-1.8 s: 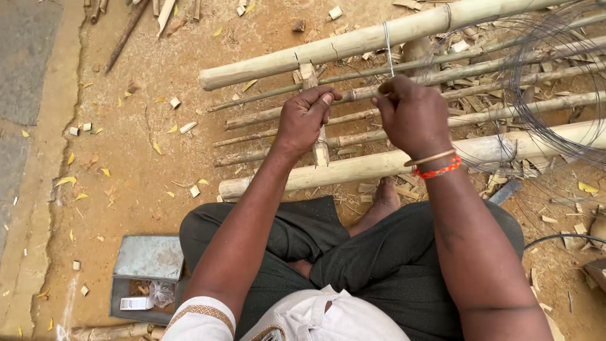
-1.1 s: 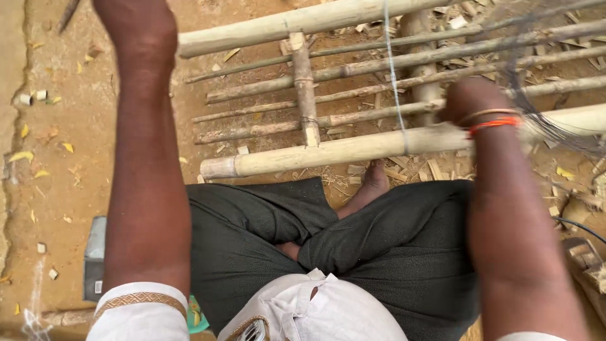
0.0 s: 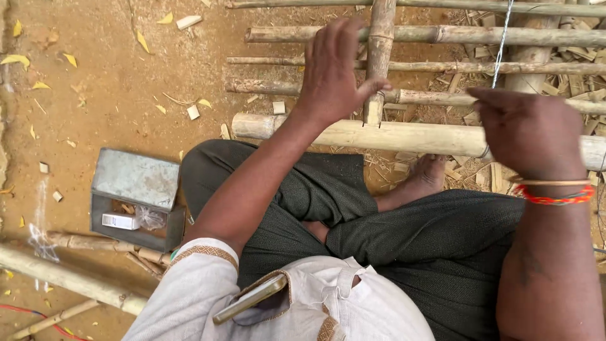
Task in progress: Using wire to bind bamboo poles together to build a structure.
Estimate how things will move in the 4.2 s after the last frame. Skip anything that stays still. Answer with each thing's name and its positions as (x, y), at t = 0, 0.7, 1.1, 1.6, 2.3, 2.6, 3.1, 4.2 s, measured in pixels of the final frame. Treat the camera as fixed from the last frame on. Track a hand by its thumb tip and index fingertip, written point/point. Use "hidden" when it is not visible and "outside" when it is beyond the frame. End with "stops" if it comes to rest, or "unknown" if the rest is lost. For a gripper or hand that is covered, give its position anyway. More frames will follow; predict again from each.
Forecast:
thin dark binding wire strand: (426, 87) (411, 87) (403, 89) (373, 66) (386, 87) (399, 90) (392, 72) (380, 72)
left hand: (383, 85)/(366, 64) (374, 45)/(355, 75) (375, 37)/(376, 59) (353, 53)/(359, 37) (369, 48)/(365, 44) (372, 54)/(365, 64) (372, 59)/(363, 78) (339, 27)/(344, 26)
right hand: (470, 106)/(465, 97) (462, 116)/(460, 110) (438, 113)/(427, 107) (404, 87)/(391, 78) (429, 97)/(421, 97) (419, 99)/(433, 110) (414, 89)/(426, 96) (419, 135)/(418, 132)

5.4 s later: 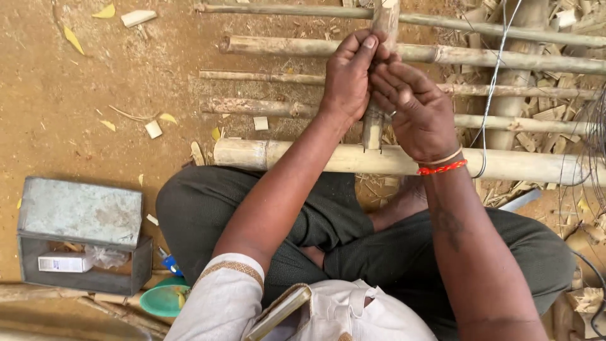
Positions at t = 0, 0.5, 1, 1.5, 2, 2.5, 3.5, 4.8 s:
thin dark binding wire strand: (383, 71) (382, 75) (392, 89) (396, 79) stops
left hand: (373, 36)/(385, 33) (366, 30)/(377, 27) (415, 117)/(418, 128) (382, 99)/(379, 109) (393, 85)/(379, 104) (393, 88)/(379, 106) (393, 99)/(383, 117) (388, 74)/(377, 76)
right hand: (405, 81)/(394, 63) (398, 72)/(392, 75) (381, 67)/(377, 68) (397, 75)/(397, 95) (401, 75)/(398, 86) (402, 73)/(400, 85) (402, 73)/(399, 91) (398, 78)/(399, 88)

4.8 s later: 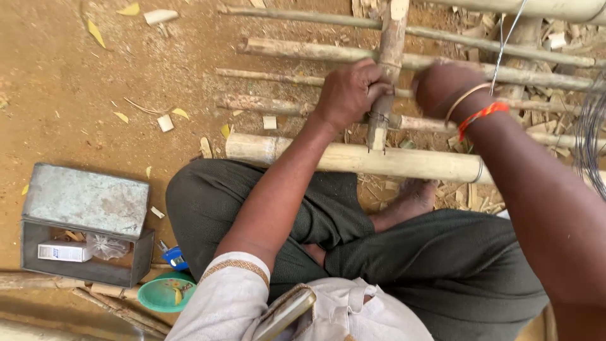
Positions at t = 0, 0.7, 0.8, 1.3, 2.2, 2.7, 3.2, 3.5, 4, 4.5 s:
thin dark binding wire strand: (402, 91) (406, 105) (404, 116) (404, 106) (398, 61) (407, 82) (395, 73) (392, 79) (406, 70) (413, 60)
left hand: (392, 86)/(382, 88) (380, 96)/(358, 89) (375, 110)/(355, 103) (406, 103)/(393, 102) (359, 6)/(362, 2) (366, 37)/(356, 61) (354, 67)/(355, 72) (360, 66)/(365, 75) (368, 15)/(369, 26) (400, 16)/(389, 33)
right hand: (401, 90)/(402, 101) (440, 117)/(431, 122) (442, 116)/(433, 121) (405, 116)/(404, 118) (430, 96)/(426, 73) (463, 101)/(449, 103) (438, 87)/(424, 89) (427, 94)/(416, 89) (446, 85)/(446, 87) (420, 60)/(418, 55)

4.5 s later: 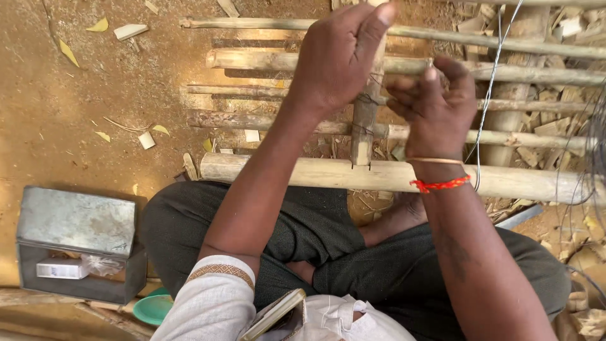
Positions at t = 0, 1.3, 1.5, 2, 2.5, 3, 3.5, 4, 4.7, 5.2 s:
thin dark binding wire strand: (402, 71) (372, 74) (369, 74) (374, 69) (381, 72) (377, 84) (384, 80) (405, 71) (395, 72) (383, 50)
left hand: (385, 25)/(376, 42) (352, 53)/(345, 63) (342, 57)/(340, 59) (349, 54)/(345, 68) (344, 39)/(348, 42) (331, 28)/(341, 35) (360, 47)/(367, 54) (371, 46)/(388, 48) (348, 25)/(364, 37) (377, 31)/(384, 24)
right hand: (411, 70)/(408, 65) (387, 88)/(389, 85) (384, 92)/(382, 88) (387, 92)/(382, 93) (425, 90)/(427, 90) (409, 113)/(412, 124) (397, 81)/(408, 93) (425, 87)/(443, 97) (408, 70)/(420, 90) (382, 48)/(390, 39)

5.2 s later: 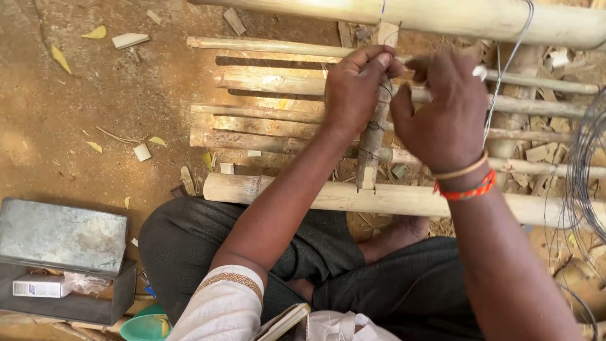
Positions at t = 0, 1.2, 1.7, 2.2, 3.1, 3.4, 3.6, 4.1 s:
thin dark binding wire strand: (396, 76) (378, 84) (394, 72) (386, 75) (373, 74) (390, 78) (384, 79) (381, 73)
left hand: (388, 56)/(394, 49) (369, 68)/(367, 61) (389, 66)/(385, 57) (384, 77)/(379, 75) (371, 58)/(368, 68) (373, 83)/(387, 76) (375, 74)/(382, 65) (373, 71)/(373, 66)
right hand: (398, 76)/(405, 67) (385, 107)/(386, 96) (396, 88)/(399, 77) (385, 68)/(388, 69) (379, 76)/(384, 73) (388, 67)/(387, 78) (383, 103)/(386, 87) (392, 76)/(391, 76)

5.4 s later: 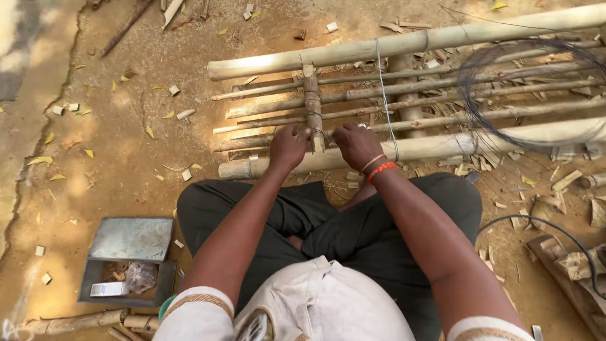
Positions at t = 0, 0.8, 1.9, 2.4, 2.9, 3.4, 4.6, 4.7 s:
thin dark binding wire strand: (322, 134) (328, 107) (345, 99) (352, 90) (336, 103) (320, 84) (335, 89) (329, 86)
left hand: (307, 130)/(297, 129) (327, 106)/(321, 112) (296, 87)/(295, 96) (303, 88)/(306, 97) (304, 94)/(305, 96) (288, 36)/(287, 39) (311, 83)/(311, 92) (310, 83)/(311, 93)
right hand: (336, 140)/(338, 138) (327, 112)/(336, 110) (390, 111)/(382, 106) (388, 91)/(385, 90) (356, 106)/(350, 102) (350, 110)/(349, 101) (351, 90)/(362, 98) (342, 87)/(347, 93)

